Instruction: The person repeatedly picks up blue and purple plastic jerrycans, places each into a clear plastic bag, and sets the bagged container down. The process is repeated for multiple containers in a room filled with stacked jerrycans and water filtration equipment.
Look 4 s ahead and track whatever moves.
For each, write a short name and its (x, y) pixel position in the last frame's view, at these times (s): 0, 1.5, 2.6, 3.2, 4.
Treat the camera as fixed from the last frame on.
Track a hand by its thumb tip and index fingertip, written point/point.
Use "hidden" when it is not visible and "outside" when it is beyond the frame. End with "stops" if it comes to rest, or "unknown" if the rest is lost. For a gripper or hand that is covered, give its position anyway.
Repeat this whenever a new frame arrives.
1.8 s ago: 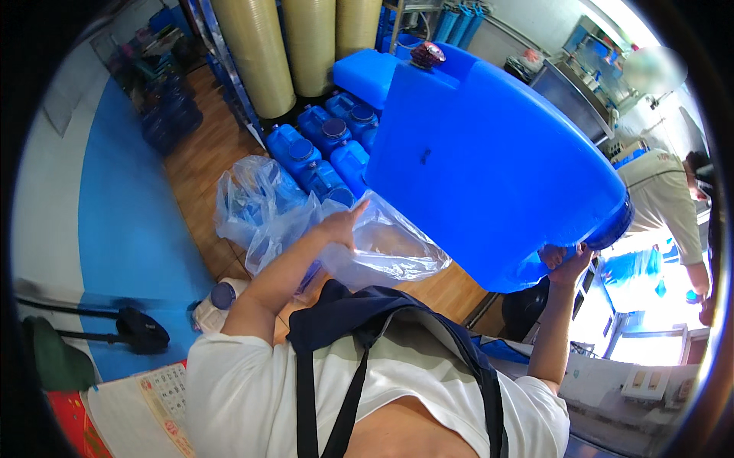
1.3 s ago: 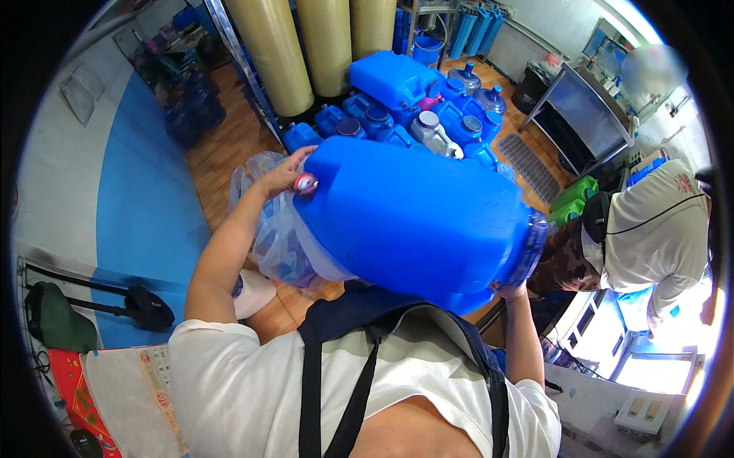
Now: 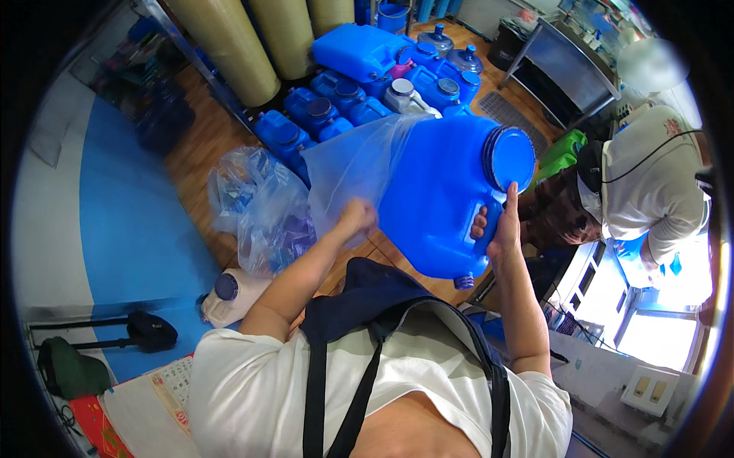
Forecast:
blue jerrycan with blue cap: (438, 192) (434, 222) (425, 260) (400, 258) (362, 267)
clear plastic bag: (350, 172) (373, 187) (353, 233) (358, 223) (358, 271)
left hand: (371, 215)/(374, 219) (439, 137)/(430, 135) (403, 210)/(405, 215) (315, 227)/(330, 232) (270, 305)/(278, 307)
right hand: (517, 184)/(489, 209) (515, 265)/(484, 282) (528, 219)/(518, 221) (450, 227)/(441, 228) (410, 195)/(402, 196)

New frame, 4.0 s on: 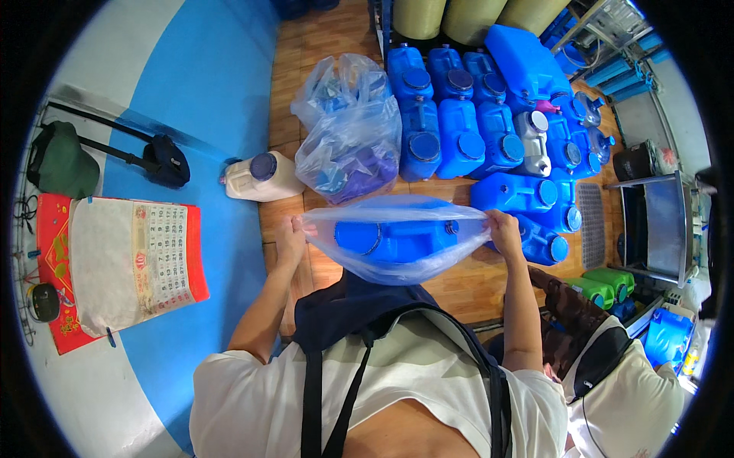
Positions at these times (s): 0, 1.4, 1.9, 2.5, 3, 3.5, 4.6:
blue jerrycan with blue cap: (396, 238) (365, 218) (384, 223) stops
clear plastic bag: (396, 243) (359, 211) (402, 196) stops
dark blue jerrycan with navy cap: (452, 74) (452, 74) (452, 74) (452, 74) (452, 74) (452, 74) (534, 71)
left hand: (300, 216)/(304, 222) (295, 210)/(291, 213) (321, 198)/(316, 203) (434, 128)/(429, 126) (430, 93)/(429, 92) (408, 100)/(408, 91) (413, 76)/(392, 72)
right hand: (490, 220)/(483, 214) (434, 197)/(429, 196) (480, 189)/(478, 185) (500, 183)/(500, 184) (494, 155)/(496, 156) (456, 87)/(457, 78) (582, 90)/(580, 89)

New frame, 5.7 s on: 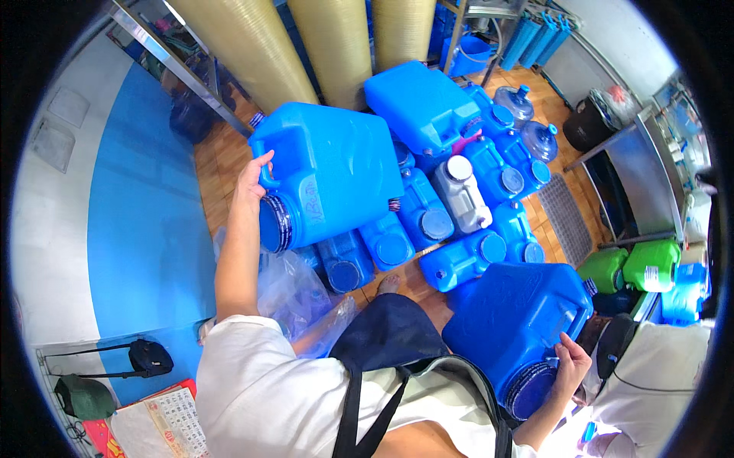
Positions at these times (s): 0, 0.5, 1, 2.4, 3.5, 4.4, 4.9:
dark blue jerrycan with navy cap: (518, 332) (528, 391) (515, 424) outside outside hidden hidden
blue jerrycan with marker writing: (327, 174) (433, 218) (514, 279) (568, 427) (532, 376) (346, 266) (271, 220)
left hand: (273, 150)/(269, 157) (389, 165)/(381, 171) (531, 248)/(523, 244) (585, 446)/(582, 438) (545, 391)/(542, 377) (311, 243)/(312, 247) (233, 204)/(231, 203)
right hand: (560, 345)/(564, 334) (549, 407)/(555, 397) (527, 443)/(536, 438) outside outside outside (438, 322)/(435, 302)

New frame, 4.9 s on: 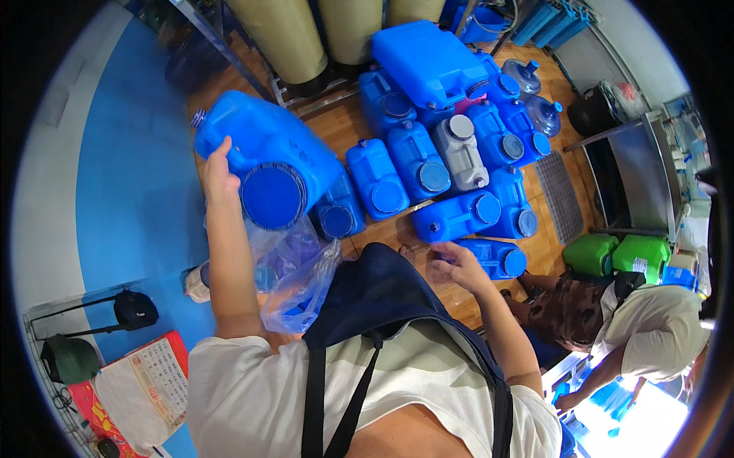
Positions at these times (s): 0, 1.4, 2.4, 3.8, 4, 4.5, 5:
blue jerrycan with marker writing: (266, 155) (332, 124) stops
left hand: (228, 136)/(226, 136) (331, 108)/(328, 108) (342, 207)/(323, 198) (345, 203)/(332, 195) (341, 217)/(330, 203) (324, 274)/(323, 261) (359, 269)/(360, 262)
right hand: (436, 267)/(434, 247) (446, 286)/(448, 283) (370, 142)/(373, 116) (428, 271)/(429, 265) (417, 291)/(420, 286) (404, 368)/(411, 363) (371, 435)/(378, 436)

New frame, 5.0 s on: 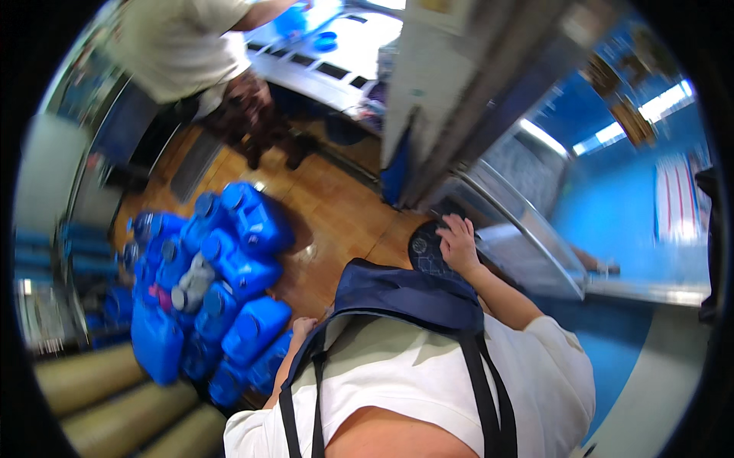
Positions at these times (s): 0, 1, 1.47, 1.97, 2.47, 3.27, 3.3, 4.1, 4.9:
clear plastic bag: (505, 250) (527, 244) (564, 241) (474, 218) (368, 288) (315, 353) (318, 352) (298, 342) (312, 329)
left hand: (315, 320)/(311, 320) (481, 235)/(482, 221) (499, 197)/(501, 223) (421, 230)/(423, 208) (335, 302)/(329, 295) (287, 304)/(272, 302) (285, 306)/(273, 306) (251, 375)/(239, 371) (271, 315)/(280, 321)
right hand: (446, 240)/(442, 231) (531, 245)/(528, 245) (522, 249)/(522, 243) (500, 188)/(492, 227) (371, 196)/(358, 185) (301, 283)/(281, 270) (301, 277)/(282, 265) (271, 195)/(261, 187) (259, 227)/(219, 202)

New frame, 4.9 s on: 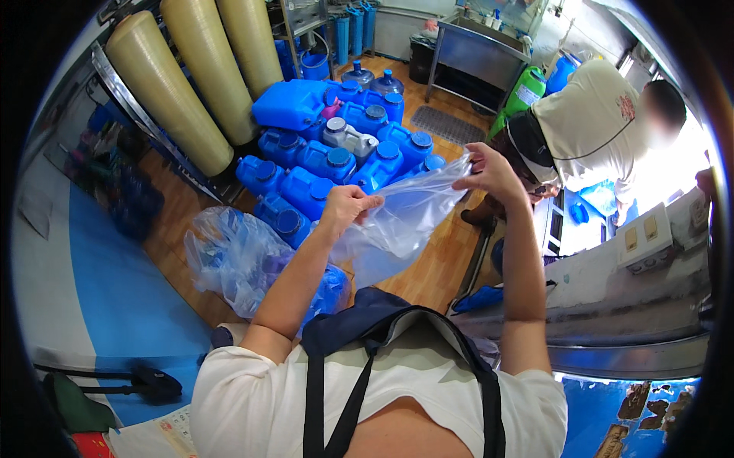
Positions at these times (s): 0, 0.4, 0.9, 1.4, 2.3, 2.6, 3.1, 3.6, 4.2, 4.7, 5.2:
clear plastic bag: (404, 220) (369, 225) (386, 229) (384, 272) (328, 253) (326, 242) (306, 241) (291, 220) (290, 200) (318, 253) (321, 233)
left hand: (378, 199)/(371, 207) (395, 223)/(399, 226) (273, 200)/(272, 208) (386, 249)/(353, 217) (249, 265)/(255, 258) (296, 283)/(299, 289) (242, 269)/(249, 263) (263, 261)/(230, 228) (255, 235)/(228, 215) (314, 298)/(309, 286) (319, 266)/(309, 260)
right hand: (455, 181)/(466, 149) (402, 230)/(402, 232) (504, 205)/(490, 205) (401, 230)/(404, 227) (391, 226)/(389, 224) (367, 187)/(361, 189) (362, 202)/(349, 202) (317, 178)/(319, 176) (330, 176)/(320, 160) (376, 221)/(373, 228) (332, 203)/(318, 201)

